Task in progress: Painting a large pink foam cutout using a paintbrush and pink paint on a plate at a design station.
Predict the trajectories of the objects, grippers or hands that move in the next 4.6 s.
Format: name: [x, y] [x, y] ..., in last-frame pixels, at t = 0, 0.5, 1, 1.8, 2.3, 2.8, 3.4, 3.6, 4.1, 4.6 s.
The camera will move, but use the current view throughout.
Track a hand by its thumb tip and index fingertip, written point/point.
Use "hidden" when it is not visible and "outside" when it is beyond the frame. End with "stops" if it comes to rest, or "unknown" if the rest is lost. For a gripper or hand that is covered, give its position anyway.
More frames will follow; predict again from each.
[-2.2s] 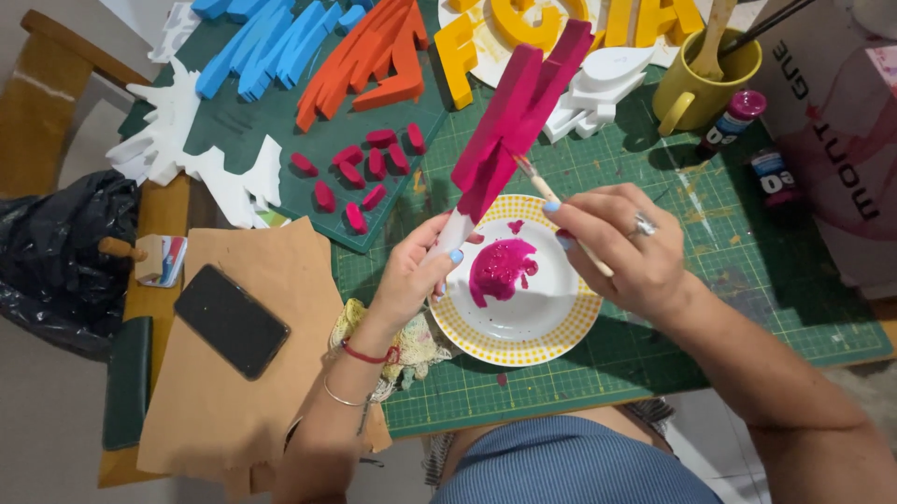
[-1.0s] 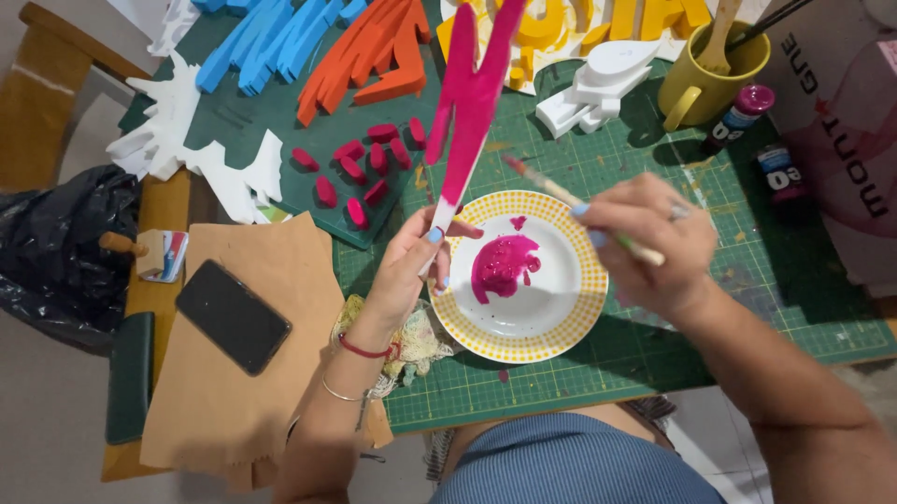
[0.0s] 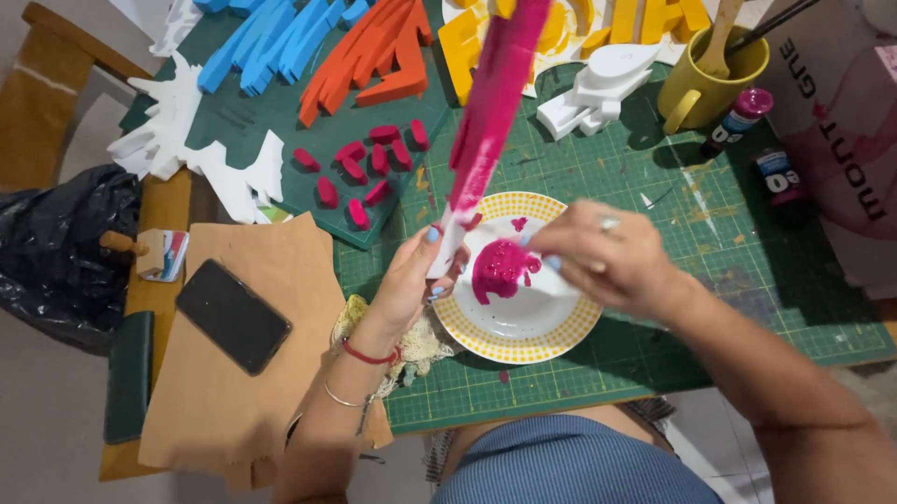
large pink foam cutout: [491, 101] [500, 117] [462, 154] [452, 123] [479, 119] [493, 112] [498, 107] [497, 105] [496, 101] [434, 77]
wooden-handled paintbrush: [535, 246] [522, 248] [569, 232] [552, 231] [531, 222] [567, 182] [580, 172] [555, 195] [577, 172] [529, 269]
left hand: [435, 228]/[464, 231] [438, 231]/[467, 225] [430, 228]/[450, 237] [438, 231]/[453, 211] [458, 240]/[478, 221] [463, 241]/[481, 219] [450, 242]/[472, 221] [456, 237]/[471, 215] [453, 235]/[469, 210] [429, 224]/[438, 199]
right hand: [556, 259]/[528, 248] [535, 263]/[517, 259] [581, 237]/[555, 236] [569, 239]/[547, 232] [547, 238]/[531, 225] [590, 203]/[570, 186] [606, 184]/[584, 171] [574, 211]/[555, 201] [598, 189]/[583, 173] [534, 279]/[526, 276]

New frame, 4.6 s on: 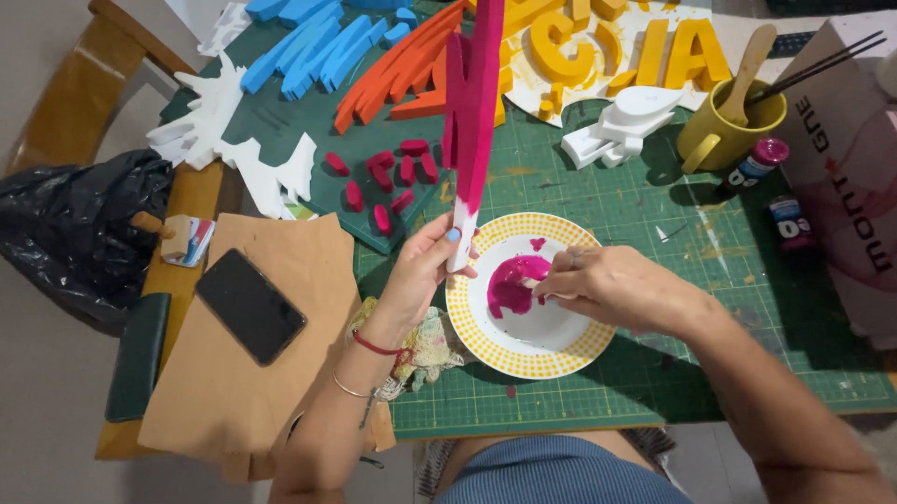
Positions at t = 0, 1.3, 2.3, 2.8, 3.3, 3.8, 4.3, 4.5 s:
large pink foam cutout: [475, 101] [481, 118] [534, 120] [524, 116] [509, 114] [514, 117] stops
wooden-handled paintbrush: [549, 288] [547, 258] [565, 242] [568, 257] [612, 231] [544, 235] [517, 221] [515, 229]
left hand: [455, 236]/[464, 214] [484, 258]/[492, 223] [490, 265]/[487, 231] [489, 264]/[491, 233] [494, 266]/[499, 245] stops
right hand: [553, 299]/[545, 295] [566, 269]/[550, 257] [579, 251]/[563, 242] [586, 272]/[571, 260] [646, 236]/[626, 232] [537, 259]/[547, 243] [513, 240]/[515, 233] [511, 247]/[511, 239]

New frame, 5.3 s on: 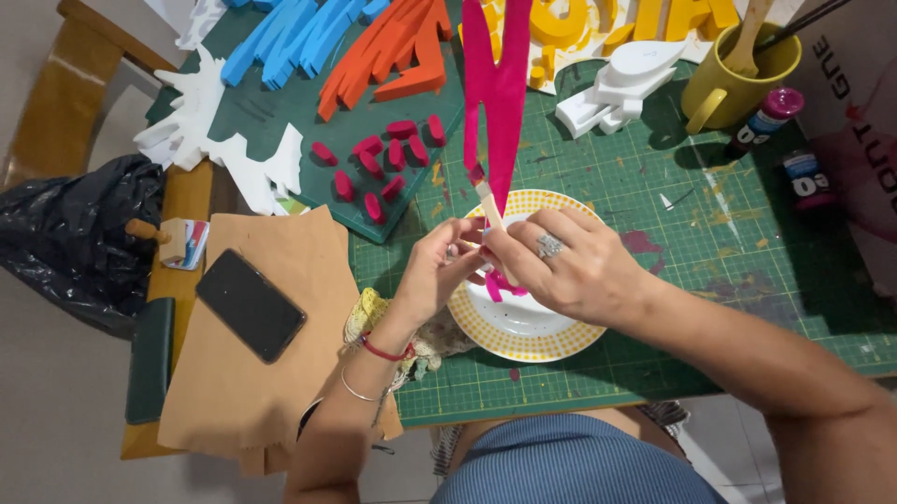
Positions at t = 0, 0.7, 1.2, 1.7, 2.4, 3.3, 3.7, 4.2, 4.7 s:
wooden-handled paintbrush: [493, 218] [497, 220] [525, 190] [529, 195] [540, 196] [535, 179] [537, 174] [534, 168] [544, 162]
right hand: [493, 245]/[493, 234] [495, 245]/[497, 237] [523, 208]/[520, 205] [531, 210]/[522, 210] [544, 204]/[533, 208] [533, 198]/[526, 191] [541, 190]/[529, 186] [536, 179]/[523, 170] [553, 180]/[533, 163]

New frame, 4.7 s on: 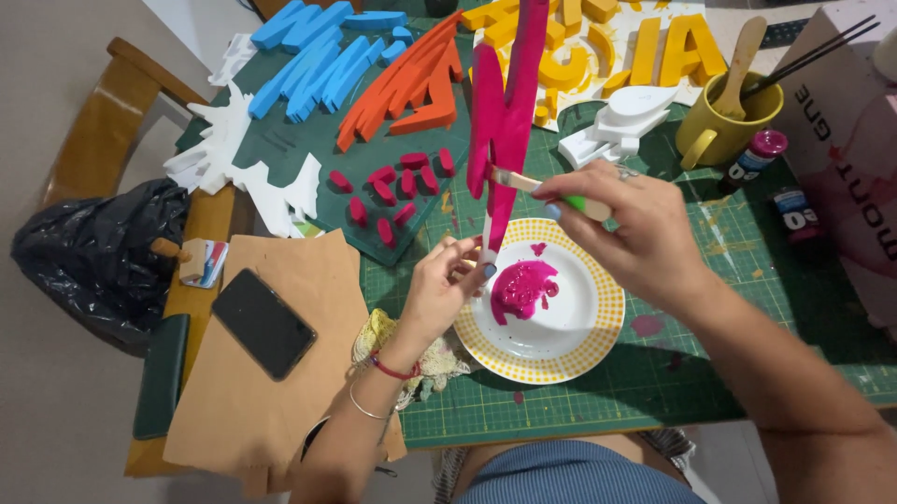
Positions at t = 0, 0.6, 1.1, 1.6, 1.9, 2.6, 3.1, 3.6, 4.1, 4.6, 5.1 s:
large pink foam cutout: [505, 122] [500, 119] [490, 118] [496, 119] [497, 118] [488, 125] [494, 124] [492, 117] [493, 119] [535, 132] [567, 152]
wooden-handled paintbrush: [547, 190] [545, 182] [551, 215] [535, 216] [529, 211] [530, 226] [535, 223] [502, 238] [494, 246] [603, 174] [768, 82]
right hand: [555, 206]/[537, 191] [566, 204]/[548, 192] [556, 237]/[552, 217] [523, 241]/[535, 223] [519, 233]/[530, 217] [518, 247]/[530, 235] [528, 248]/[534, 234] [524, 265]/[505, 250] [520, 259]/[508, 255] [612, 181]/[598, 170] [765, 71]/[772, 72]

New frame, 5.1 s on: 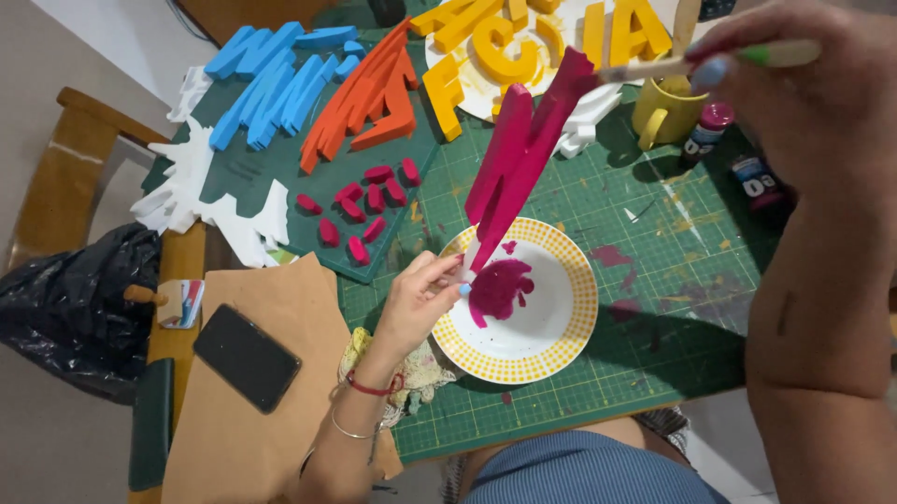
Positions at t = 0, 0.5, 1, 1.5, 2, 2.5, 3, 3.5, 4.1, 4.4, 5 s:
large pink foam cutout: [521, 151] [489, 141] [419, 132] [458, 154] [474, 142] [472, 145] [437, 185] [440, 186] [440, 184] [445, 186] [474, 159]
wooden-handled paintbrush: [694, 64] [633, 149] [511, 239] [532, 251] [495, 253] [483, 273] [518, 294] [535, 282] [528, 278] [523, 280] [507, 246]
left hand: [462, 287]/[462, 254] [460, 279]/[459, 250] [440, 267]/[430, 232] [438, 267]/[436, 250] [437, 269]/[444, 254] [445, 273]/[445, 264] [421, 258]/[429, 256] [424, 259]/[430, 250] [439, 265]/[442, 258] [443, 269]/[446, 262] [459, 275]/[454, 273]
right hand: [690, 54]/[696, 54] [636, 157]/[631, 142] [531, 246]/[514, 241] [554, 261]/[542, 252] [511, 276]/[503, 271] [507, 287]/[493, 283] [538, 305]/[516, 301] [549, 294]/[527, 287] [545, 289]/[526, 283] [539, 291]/[519, 285] [519, 268]/[511, 252]

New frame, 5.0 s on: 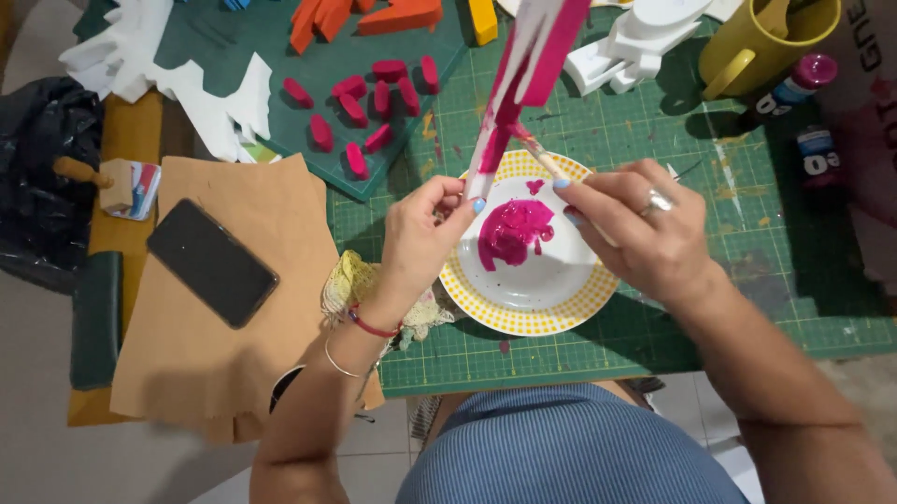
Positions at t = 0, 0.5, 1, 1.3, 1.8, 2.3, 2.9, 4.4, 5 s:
large pink foam cutout: [527, 63] [523, 45] [537, 40] [540, 41] [537, 32] [534, 23] [517, 15] [544, 26] [498, 21]
wooden-handled paintbrush: [561, 178] [533, 204] [550, 190] [539, 201] [558, 165] [560, 162] [536, 177] [570, 185] [622, 152]
left hand: [480, 205]/[474, 201] [478, 206]/[473, 196] [474, 209]/[474, 198] [474, 209]/[474, 197] [477, 206]/[474, 194] [482, 203]/[477, 187] [485, 202]/[487, 170] [481, 210]/[479, 181] [476, 202]/[482, 176]
right hand: [568, 207]/[565, 186] [543, 215]/[527, 210] [562, 215]/[552, 208] [549, 218]/[541, 215] [576, 200]/[561, 189] [578, 197]/[566, 185] [558, 206]/[546, 199] [571, 190]/[558, 180] [643, 156]/[628, 147]

